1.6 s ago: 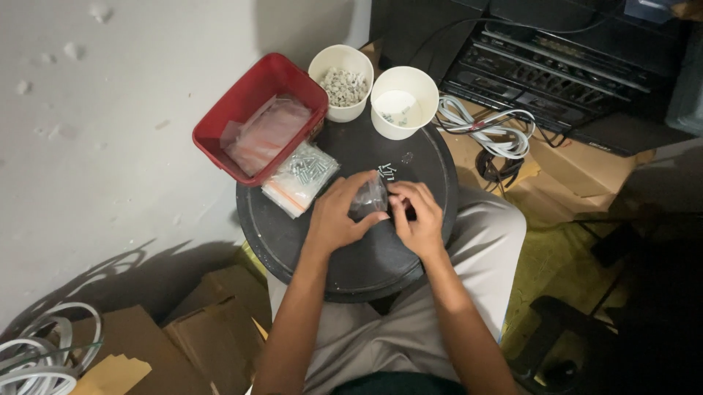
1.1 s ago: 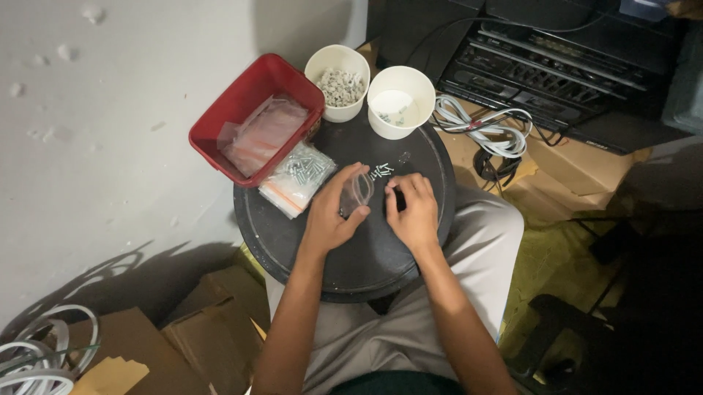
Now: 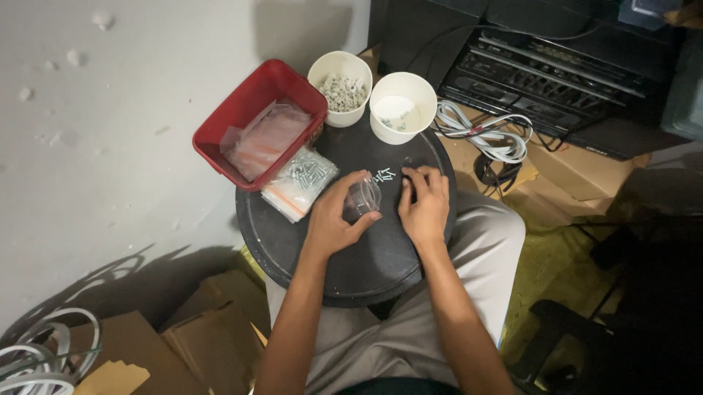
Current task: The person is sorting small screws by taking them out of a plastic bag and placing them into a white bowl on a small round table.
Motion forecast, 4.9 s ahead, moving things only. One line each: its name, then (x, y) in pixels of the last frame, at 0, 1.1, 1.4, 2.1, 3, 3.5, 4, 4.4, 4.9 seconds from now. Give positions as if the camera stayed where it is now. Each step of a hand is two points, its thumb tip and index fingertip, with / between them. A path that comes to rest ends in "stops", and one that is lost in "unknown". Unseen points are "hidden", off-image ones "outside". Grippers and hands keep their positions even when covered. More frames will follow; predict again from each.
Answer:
left hand: (382, 214)/(364, 174) (382, 212)/(362, 172) (385, 212)/(358, 161) (383, 214)/(367, 171) (374, 202)/(355, 165) (379, 207)/(359, 167) (387, 218)/(374, 176) (369, 199)/(356, 165) (383, 211)/(367, 171)
right hand: (409, 181)/(404, 172) (393, 193)/(393, 189) (387, 196)/(389, 191) (398, 195)/(386, 192) (380, 193)/(380, 188) (383, 195)/(384, 197) (389, 197)/(388, 198) (374, 197)/(375, 194) (388, 193)/(392, 195)

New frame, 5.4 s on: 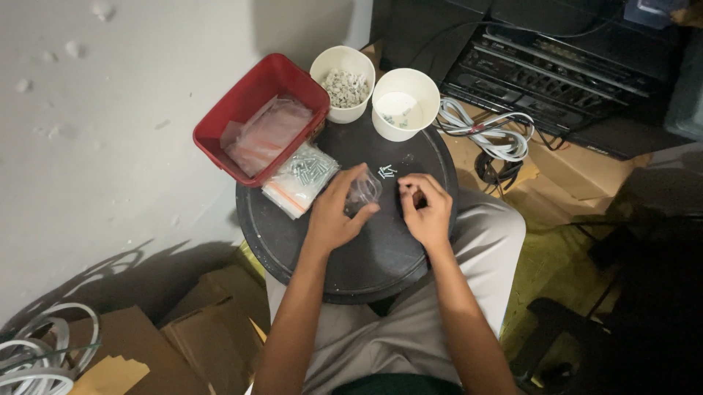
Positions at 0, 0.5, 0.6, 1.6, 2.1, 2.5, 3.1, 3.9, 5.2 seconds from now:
right hand: (405, 185)/(399, 184) (395, 185)/(393, 178) (394, 184)/(391, 177) (395, 192)/(388, 193) (392, 183)/(389, 175) (397, 183)/(398, 186) (396, 179)/(394, 169) (403, 180)/(397, 176) (387, 194)/(398, 200)

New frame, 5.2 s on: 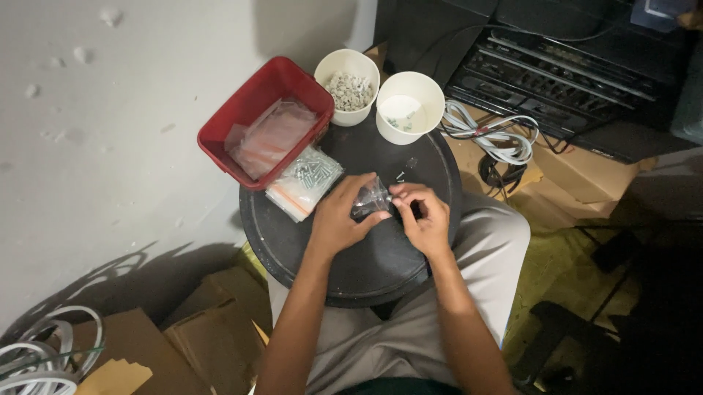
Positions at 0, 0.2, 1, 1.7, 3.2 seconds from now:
small silver screw: (401, 181) (401, 181) (401, 181) (401, 181) (375, 210)
left hand: (389, 212)/(374, 174) (387, 211)/(371, 173) (386, 211)/(371, 172) (374, 198)/(362, 168) (373, 198)/(364, 168)
right hand: (392, 197)/(403, 204) (416, 187)/(409, 184) (400, 188)/(400, 189) (411, 189)/(414, 181) (376, 209)/(378, 210)

